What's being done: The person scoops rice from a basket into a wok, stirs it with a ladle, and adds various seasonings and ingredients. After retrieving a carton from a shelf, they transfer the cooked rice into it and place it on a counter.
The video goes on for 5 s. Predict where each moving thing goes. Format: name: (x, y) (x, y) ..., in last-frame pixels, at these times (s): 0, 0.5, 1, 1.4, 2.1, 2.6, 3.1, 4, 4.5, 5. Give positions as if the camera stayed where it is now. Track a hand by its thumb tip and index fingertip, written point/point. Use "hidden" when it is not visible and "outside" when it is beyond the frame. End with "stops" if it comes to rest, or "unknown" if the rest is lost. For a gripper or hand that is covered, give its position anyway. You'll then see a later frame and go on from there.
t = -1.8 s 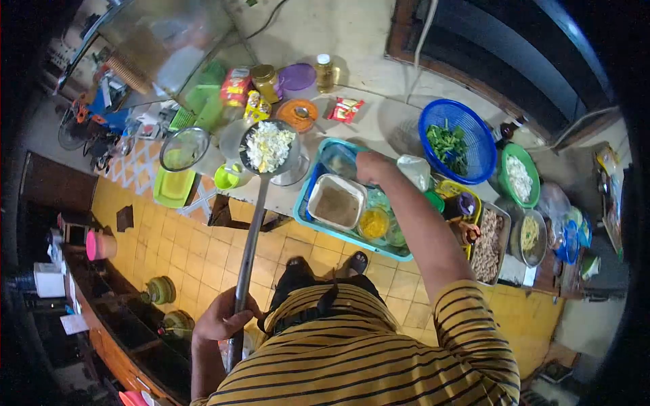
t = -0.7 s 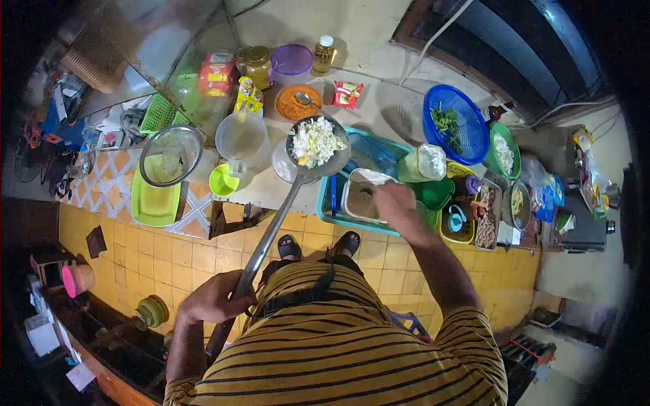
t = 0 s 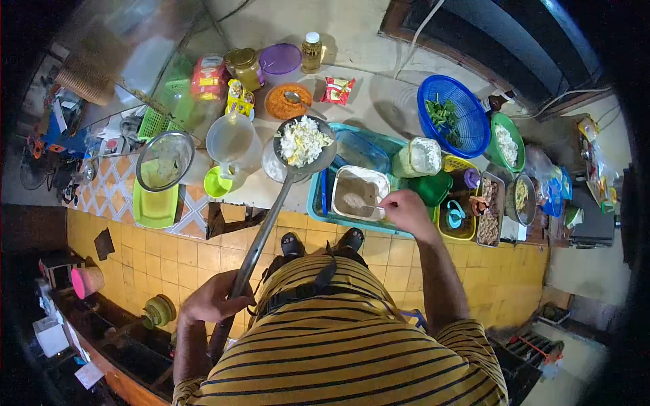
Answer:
long-handled metal ladle: (285, 189) (292, 194) (292, 196) (295, 195) (305, 204) (295, 187) (413, 185) (446, 190) (435, 194) (426, 198)
small seasoning spoon: (363, 204) (358, 188) (361, 205) (364, 207) (364, 176) (378, 187) (363, 194) stops
dark sauce bottle with orange cap: (477, 205) (477, 205) (477, 205) (477, 205) (477, 205) (477, 205) (476, 206) (507, 177) (507, 172) (509, 182)
left hand: (247, 302)/(249, 293) (251, 303)/(251, 295) (252, 309)/(252, 300) (252, 307)/(255, 299) (255, 314)/(258, 302) (248, 300)/(248, 294) (359, 302)/(364, 294) (386, 291)/(382, 281) (351, 281)/(352, 273) (333, 278)/(335, 269)
right hand: (387, 208)/(383, 207) (374, 202)/(372, 200) (385, 209)/(381, 207) (387, 211)/(384, 209) (381, 187)/(376, 171) (394, 203)/(392, 194) (466, 213)/(472, 196) (502, 189)/(518, 163) (503, 175)/(497, 158) (511, 184)/(503, 168)

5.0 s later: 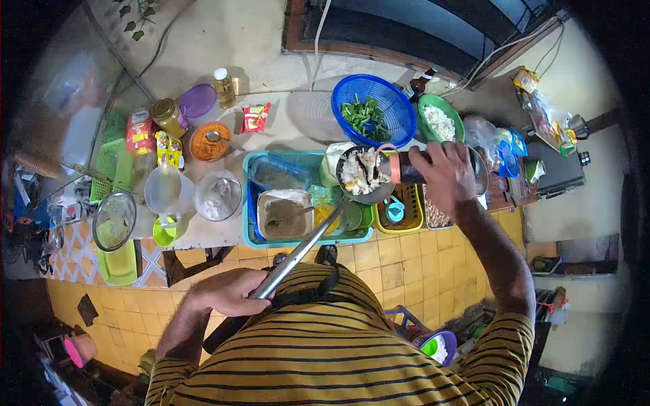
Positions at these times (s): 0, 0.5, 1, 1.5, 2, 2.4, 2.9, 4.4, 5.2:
long-handled metal ladle: (338, 209) (350, 211) (387, 192) (390, 182) (382, 189) (383, 188) (383, 198) (163, 233) (166, 233)
dark sauce bottle with orange cap: (427, 166) (437, 166) (434, 181) (417, 198) (417, 198) (417, 198) (417, 198) hidden hidden
dark sauce bottle with purple cap: (400, 170) (400, 170) (400, 170) (400, 170) (421, 151) (419, 156) (410, 165) stops
left hand: (263, 305)/(265, 297) (274, 306)/(276, 297) (338, 302)/(333, 292) (396, 292)/(390, 285) (384, 294)/(376, 286) (370, 296)/(364, 287) (378, 309)/(372, 304) (191, 342)/(193, 335) (196, 336)/(195, 330)
right hand: (431, 168)/(417, 154) (440, 171)/(428, 154) (422, 191)/(433, 171) (411, 180)/(402, 159) (427, 162)/(416, 137) (424, 170)/(420, 144) (416, 173)/(416, 154) (237, 126)/(239, 129) (244, 124)/(246, 128)

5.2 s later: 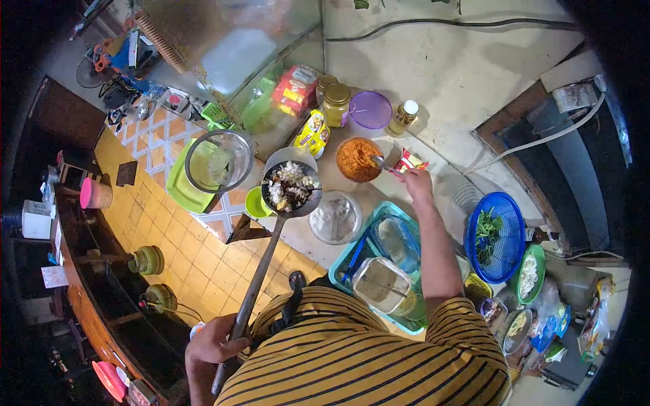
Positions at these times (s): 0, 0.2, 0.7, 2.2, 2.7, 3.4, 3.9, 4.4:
long-handled metal ladle: (276, 233) (281, 229) (294, 230) outside stops
metal chili paste spoon: (385, 166) (370, 164) (339, 188) hidden hidden hidden hidden hidden
left hand: (247, 344)/(247, 334) (248, 339)/(249, 328) (261, 340)/(261, 334) outside outside outside outside outside
right hand: (403, 176)/(401, 178) (392, 178)/(388, 180) (363, 207)/(362, 201) outside outside outside outside outside

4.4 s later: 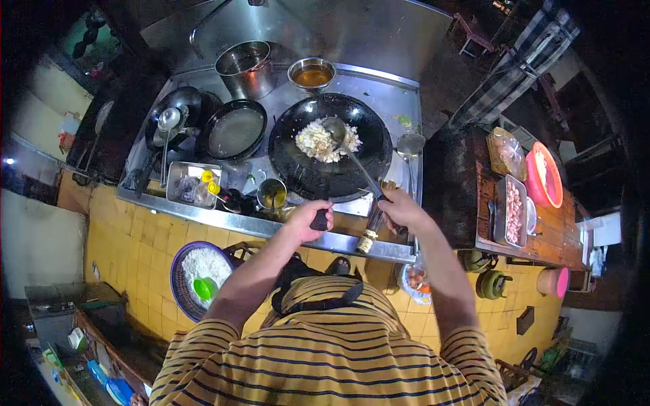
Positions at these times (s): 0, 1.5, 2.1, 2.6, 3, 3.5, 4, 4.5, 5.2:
long-handled metal ladle: (354, 159) (357, 157) (345, 152) (322, 132) (322, 132) (322, 132) (342, 152) (356, 153) (350, 180)
black wok with fried rice: (331, 145) (327, 145) (326, 139) (331, 130) (331, 130) (331, 130) (331, 130) (335, 130) (313, 144)
left hand: (328, 205)/(330, 206) (316, 246)/(314, 249) (309, 226)/(318, 232) (221, 261)/(230, 260) (215, 275)/(223, 274) (231, 252)/(238, 254) (290, 225)/(296, 226) (326, 202)/(331, 206) (307, 210)/(306, 216)
right hand: (386, 203)/(383, 201) (418, 235)/(411, 209) (366, 206)/(367, 193) (239, 143)/(240, 141) (243, 149)/(244, 145) (221, 152)/(218, 144) (353, 209)/(352, 203) (381, 214)/(383, 189) (397, 251)/(392, 221)

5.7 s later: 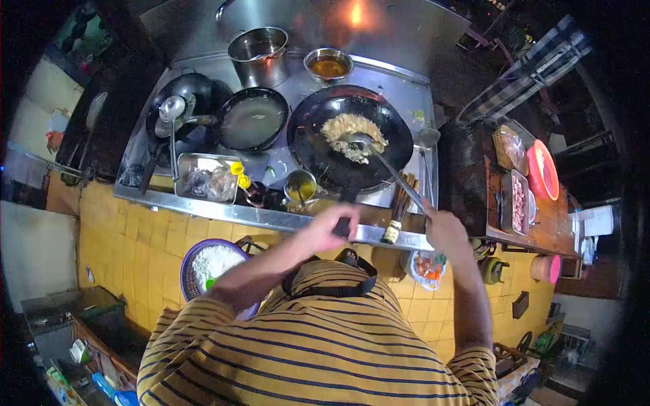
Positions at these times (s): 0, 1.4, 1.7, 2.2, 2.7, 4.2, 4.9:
long-handled metal ladle: (381, 159) (367, 136) (364, 138) (371, 147) (391, 152) (387, 157) (374, 139)
black wok with fried rice: (350, 138) (353, 126) (353, 126) (353, 126) (357, 124) (358, 141) (352, 126)
left hand: (355, 214)/(354, 218) (343, 224)/(350, 224) (343, 222)/(349, 222) (340, 219)/(346, 222) (342, 200)/(352, 209) (346, 242)/(345, 250) (356, 192)/(359, 195)
right hand: (437, 230)/(432, 206) (395, 190)/(391, 180) (389, 187)/(385, 177) (403, 200)/(398, 187) (427, 197)/(420, 197) (443, 235)/(439, 210) (395, 185)/(392, 181)

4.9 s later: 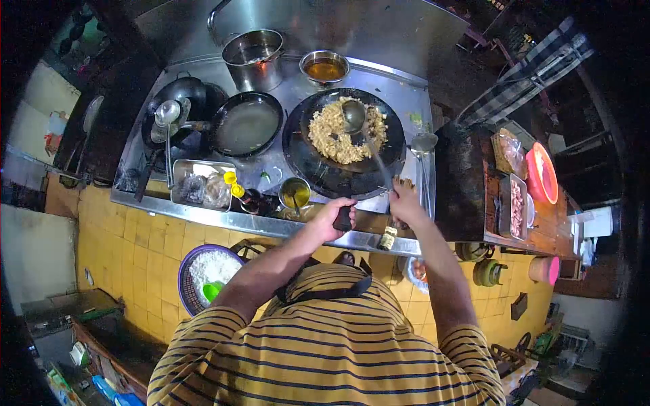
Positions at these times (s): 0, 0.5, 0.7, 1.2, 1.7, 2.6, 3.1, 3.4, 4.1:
long-handled metal ladle: (371, 144) (364, 159) (401, 160) (382, 171) (383, 155) (386, 131) (388, 129) (389, 130) (377, 154)
black wok with fried rice: (347, 132) (346, 140) (350, 146) (353, 150) (349, 139) (354, 128) stops
left hand: (352, 200)/(354, 203) (349, 198)/(352, 201) (332, 217)/(337, 219) (332, 254)/(329, 257) (344, 200)/(348, 205) (308, 241)/(320, 230) (303, 242)/(315, 235) (303, 242)/(315, 236) (309, 232)/(322, 229)
right hand: (391, 192)/(388, 188) (407, 215)/(402, 198) (439, 217)/(436, 200) (427, 250)/(425, 223) (399, 209)/(397, 203) (412, 188)/(417, 175) (410, 193)/(416, 180) (410, 194)/(415, 181) (409, 211)/(410, 196)

